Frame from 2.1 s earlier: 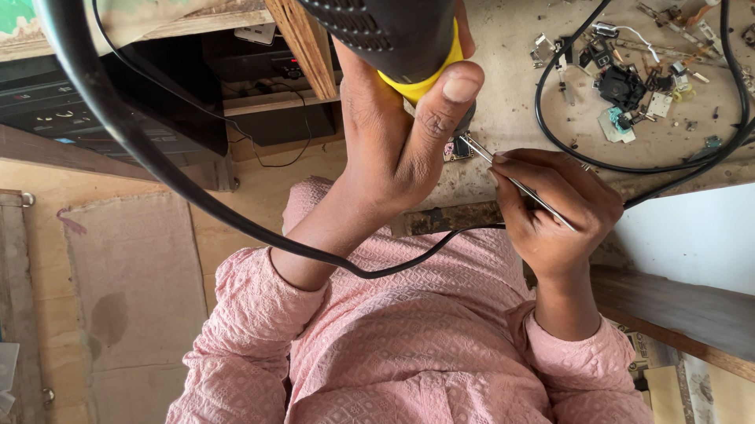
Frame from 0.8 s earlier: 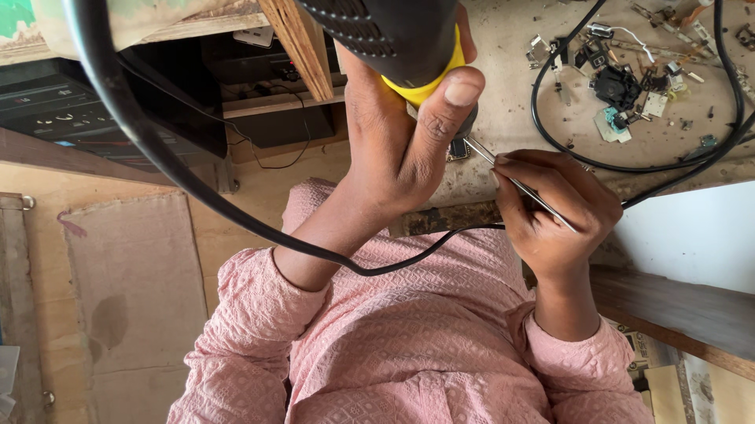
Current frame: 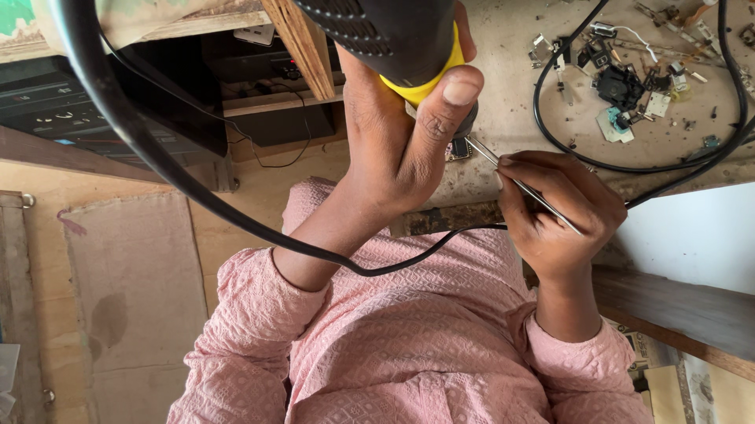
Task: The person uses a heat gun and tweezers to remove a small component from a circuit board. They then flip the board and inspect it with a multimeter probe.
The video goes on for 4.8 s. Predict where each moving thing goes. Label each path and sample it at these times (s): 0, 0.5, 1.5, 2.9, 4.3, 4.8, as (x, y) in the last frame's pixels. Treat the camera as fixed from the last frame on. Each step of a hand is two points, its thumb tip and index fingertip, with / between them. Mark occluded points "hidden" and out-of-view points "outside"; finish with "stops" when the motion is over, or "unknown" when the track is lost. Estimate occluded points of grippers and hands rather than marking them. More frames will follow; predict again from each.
black and yellow heat gun: (406, 53) (407, 54) (396, 57) (243, 335) (311, 177) (379, 135)
metal tweezers: (524, 186) (525, 186) (542, 189) (585, 182) (592, 169) (576, 142)
left hand: (467, 82)/(419, 32) (466, 81)/(417, 28) (461, 91)/(420, 50) (274, 397)/(228, 300) (412, 203)/(386, 112) (425, 148)/(395, 113)
right hand: (506, 167)/(511, 164) (506, 166)/(511, 163) (515, 163)/(524, 160) (556, 166)/(571, 154) (576, 165)/(575, 158) unknown

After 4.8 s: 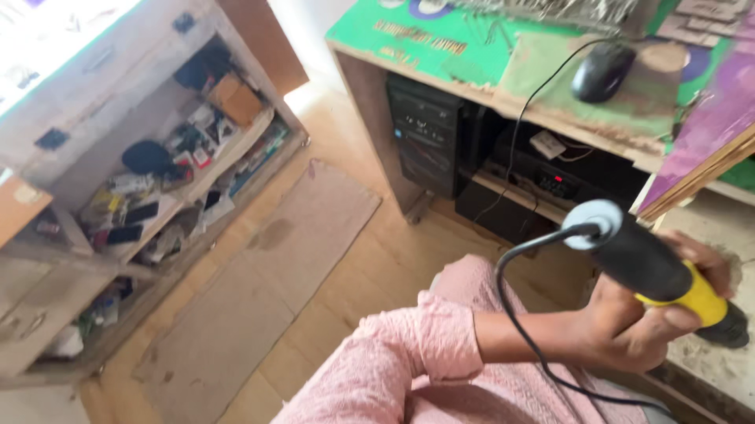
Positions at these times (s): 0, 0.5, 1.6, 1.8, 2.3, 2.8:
black and yellow heat gun: (658, 276) (683, 263) (669, 253) (667, 246) (604, 339) outside
left hand: (695, 311)/(688, 271) (699, 299)/(696, 255) (747, 341)/(750, 267) (739, 338)/(747, 264) outside/(634, 312) outside

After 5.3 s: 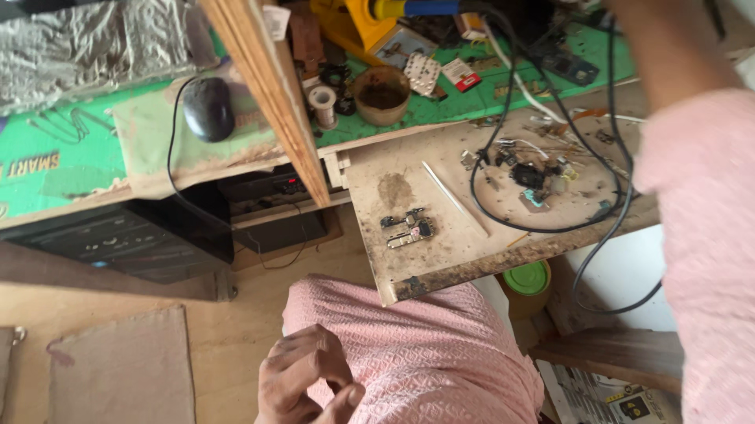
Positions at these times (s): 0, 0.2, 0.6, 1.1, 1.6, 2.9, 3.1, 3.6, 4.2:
metal tweezers: (455, 198) (455, 198) (455, 198) (451, 203) (480, 198) (474, 217) (484, 204) (488, 202) (556, 217)
left hand: (366, 380)/(342, 381) (359, 345)/(342, 353) (366, 310)/(363, 316) (362, 314)/(360, 315) (360, 334)/(361, 329) (341, 297)/(344, 295) (334, 294)/(335, 290) (358, 287)/(353, 278) (394, 285)/(375, 233)

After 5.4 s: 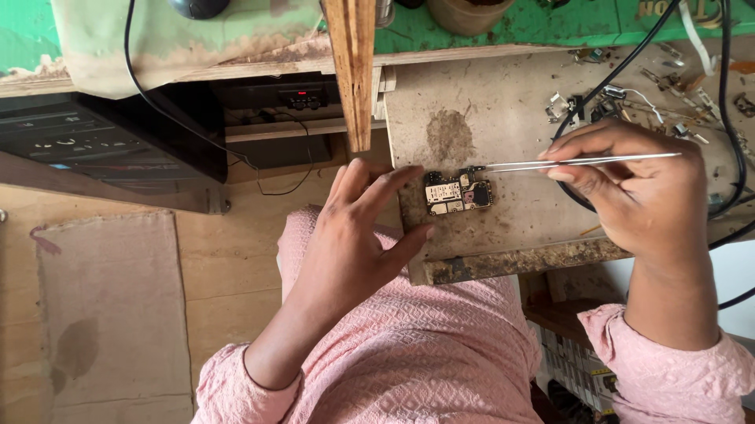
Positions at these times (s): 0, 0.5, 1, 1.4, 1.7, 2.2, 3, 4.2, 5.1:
metal tweezers: (578, 161) (569, 157) (583, 153) (583, 157) (575, 159) (581, 155) (654, 135) (510, 223) (491, 231)
small phone circuit board: (457, 192) (457, 192) (457, 192) (457, 192) (457, 192) (461, 194) (497, 186) (451, 223) (439, 227)
left hand: (428, 231)/(416, 166) (433, 229)/(421, 160) (432, 227)/(423, 161) (434, 227)/(427, 163) (435, 223)/(430, 166) (435, 224)/(430, 159) (348, 250)/(334, 215) (396, 244)/(396, 229) (393, 238)/(393, 225)
right hand: (552, 165)/(558, 153) (546, 163)/(550, 152) (551, 156)/(556, 152) (551, 160)/(555, 158) (547, 163)/(551, 156) (556, 155)/(558, 156) (625, 131)/(633, 135) (488, 213)/(501, 210) (468, 214)/(481, 214)

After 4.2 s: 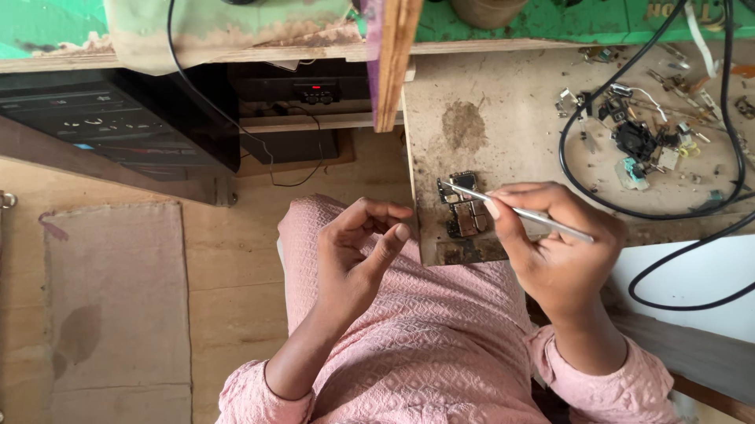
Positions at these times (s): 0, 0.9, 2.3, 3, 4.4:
metal tweezers: (518, 212) (499, 217) (563, 264) (568, 302) hidden
small phone circuit board: (464, 205) (457, 206) (504, 197) (428, 212) hidden
left hand: (407, 230)/(406, 217) (405, 223)/(404, 212) (397, 215)/(405, 189) (267, 155)/(410, 122) unknown
right hand: (497, 201)/(509, 199) (478, 202)/(491, 201) (553, 259)/(575, 270) (560, 294)/(607, 310) unknown

